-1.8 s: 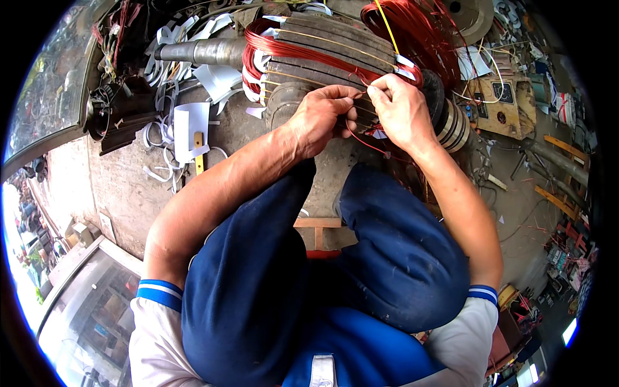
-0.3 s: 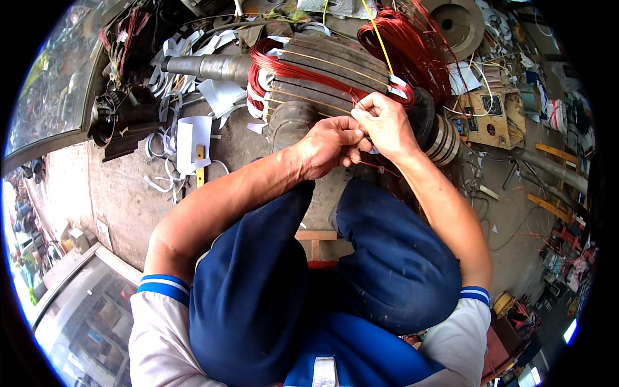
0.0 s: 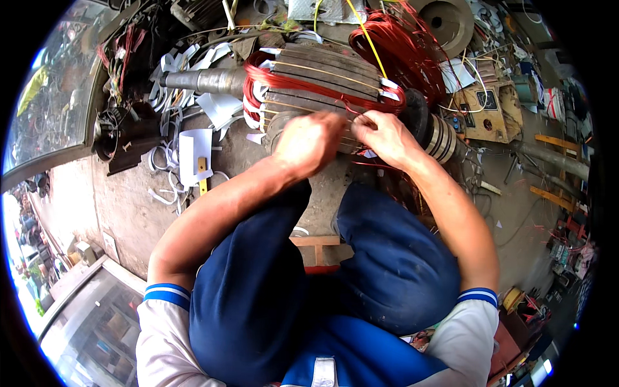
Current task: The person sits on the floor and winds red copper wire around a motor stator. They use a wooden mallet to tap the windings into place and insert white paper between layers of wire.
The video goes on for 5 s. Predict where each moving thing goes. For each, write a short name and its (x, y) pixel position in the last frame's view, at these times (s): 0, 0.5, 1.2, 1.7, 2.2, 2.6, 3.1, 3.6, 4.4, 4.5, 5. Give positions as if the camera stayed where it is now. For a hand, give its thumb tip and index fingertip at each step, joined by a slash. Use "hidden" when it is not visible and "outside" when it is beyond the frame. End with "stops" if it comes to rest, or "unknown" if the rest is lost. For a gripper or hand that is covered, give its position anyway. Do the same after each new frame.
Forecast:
red copper wire coil: (322, 91) (328, 95) (330, 94) (331, 96) (330, 95) (324, 88) (314, 80) (315, 84) (307, 86) (306, 85) (301, 84)
left hand: (342, 134)/(344, 126) (353, 117)/(349, 109) (350, 120)/(343, 109) (349, 119)/(342, 111) (302, 99)/(301, 82) (293, 91)/(273, 78) (299, 89)/(280, 76) (344, 105)/(332, 99) (326, 102)/(325, 98) (325, 105)/(324, 101) (326, 106)/(325, 104)
right hand: (351, 133)/(358, 127) (379, 150)/(384, 138) (400, 159)/(401, 138) (425, 154)/(419, 145) (368, 108)/(363, 94) (374, 109)/(379, 99) (352, 94)/(345, 83) (356, 104)/(353, 86) (348, 100)/(354, 99) (349, 98)/(354, 98) (349, 94)/(347, 87)

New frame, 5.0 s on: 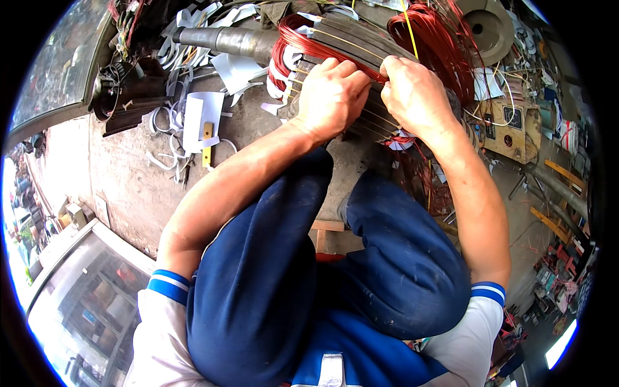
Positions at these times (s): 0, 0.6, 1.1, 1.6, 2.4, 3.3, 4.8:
red copper wire coil: (343, 58) (354, 62) (367, 70) (370, 70) (361, 66) (358, 67) (353, 63)
left hand: (364, 87)/(364, 85) (378, 89)/(379, 85) (373, 81)/(379, 78) (372, 85)/(380, 76) (365, 95)/(369, 82) (367, 91)/(363, 84) (382, 79)/(377, 77)
right hand: (392, 81)/(390, 72) (392, 87)/(390, 78) (390, 86)/(386, 75) (394, 88)/(388, 75) (395, 85)/(391, 80) (387, 90)/(388, 73) (372, 106)/(376, 101)

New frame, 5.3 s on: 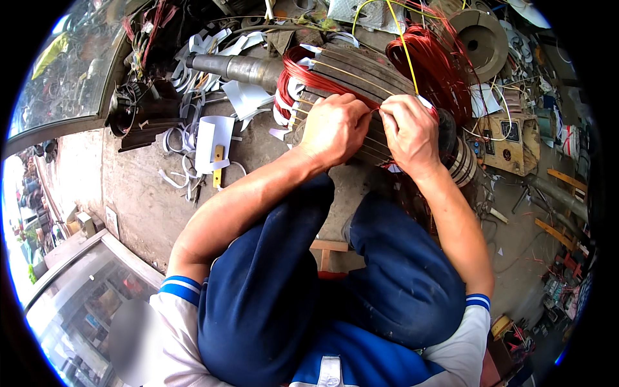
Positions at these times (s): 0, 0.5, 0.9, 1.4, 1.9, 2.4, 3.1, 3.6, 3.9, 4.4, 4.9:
red copper wire coil: (353, 95) (354, 94) (362, 101) (363, 102) (357, 99) (379, 104) (360, 104) (357, 95) stops
left hand: (368, 118)/(363, 115) (373, 98)/(367, 92) (359, 110)/(358, 104) (364, 110)/(369, 100) (375, 119)/(377, 114) (375, 112)/(372, 110) (353, 108)/(342, 94) (384, 149)/(402, 132) (346, 125)/(333, 113) (310, 101)/(304, 88) (311, 92)/(295, 84)
right hand: (384, 113)/(386, 112) (396, 116)/(400, 110) (368, 112)/(369, 108) (372, 102)/(377, 103) (385, 98)/(389, 103) (377, 127)/(383, 107) (477, 146)/(487, 128) (410, 160)/(414, 158) (409, 166)/(411, 160) (352, 115)/(346, 107) (437, 169)/(432, 161)

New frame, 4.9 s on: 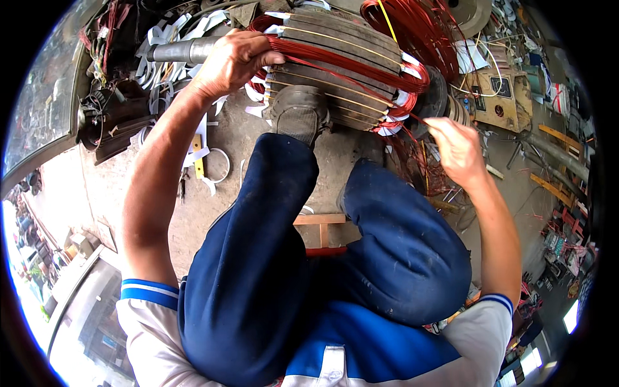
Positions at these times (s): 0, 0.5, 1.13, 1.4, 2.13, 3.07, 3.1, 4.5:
left hand: (285, 60)/(266, 54) (306, 90)/(298, 78) (345, 107)/(353, 100) (343, 105)/(351, 97) (345, 101)/(337, 100) (290, 78)/(265, 67) (289, 77)/(268, 64) (284, 72)/(264, 66)
right hand: (434, 129)/(427, 121) (420, 153)/(422, 134) (372, 114)/(376, 112) (374, 110)/(378, 107) (374, 112)/(372, 105) (356, 99)/(356, 101) (366, 109)/(366, 109) (394, 137)/(392, 139)

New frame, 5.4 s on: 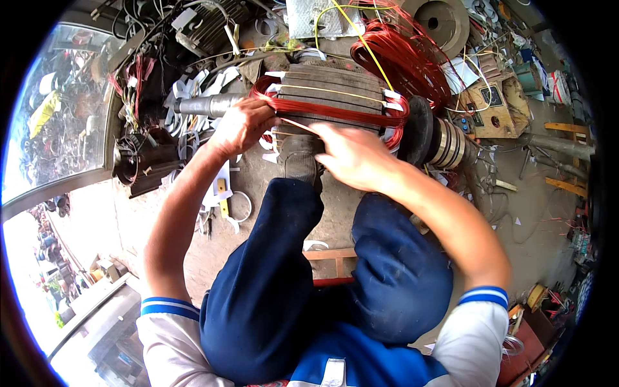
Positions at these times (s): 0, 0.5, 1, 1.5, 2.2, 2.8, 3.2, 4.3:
red copper wire coil: (329, 111) (335, 113) (335, 110) (332, 112) (340, 76) (333, 70) (322, 59) (319, 75)
white paper sheet: (218, 184) (218, 184) (218, 184) (218, 184) (218, 184) (218, 184) (218, 184) (104, 217)
left hand: (281, 121)/(271, 117) (275, 126)/(272, 122) (276, 126)/(270, 121) (265, 120)/(272, 102) (307, 75)/(291, 71) (319, 70)/(293, 71) (309, 97)/(288, 75) (106, 230)/(91, 226)
right hand: (330, 159)/(325, 133) (391, 179)/(377, 165) (488, 213)/(487, 204) (412, 151)/(408, 133) (383, 103)/(388, 81) (365, 82)/(379, 76) (369, 70)/(383, 64) (386, 341)/(453, 284)

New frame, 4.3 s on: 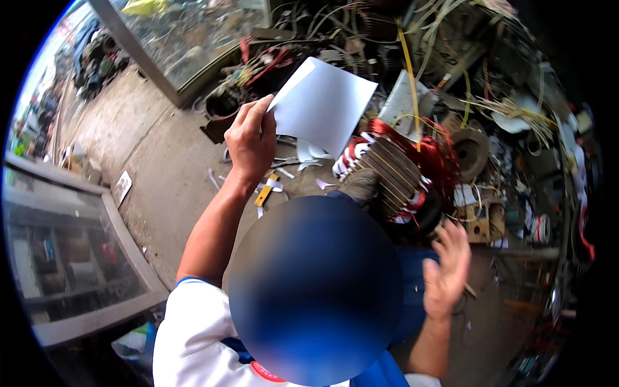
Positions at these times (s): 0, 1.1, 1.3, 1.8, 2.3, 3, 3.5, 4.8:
white paper sheet: (322, 106) (414, 206) (410, 208) (394, 238) (403, 253) (393, 262) (400, 239) (400, 231)
left hand: (269, 114)/(271, 99) (353, 173)/(355, 177) (346, 177)/(350, 178) (358, 190)/(363, 183) (350, 224)/(385, 225) (391, 262)/(397, 224) (410, 218)/(403, 213) (406, 193)/(405, 201)
right hand: (429, 261)/(462, 226) (459, 229)/(455, 215) (459, 231)/(456, 212) (444, 246)/(435, 234) (464, 238)/(445, 229) (421, 238)/(421, 221) (419, 214)/(422, 199) (415, 203)/(419, 185)

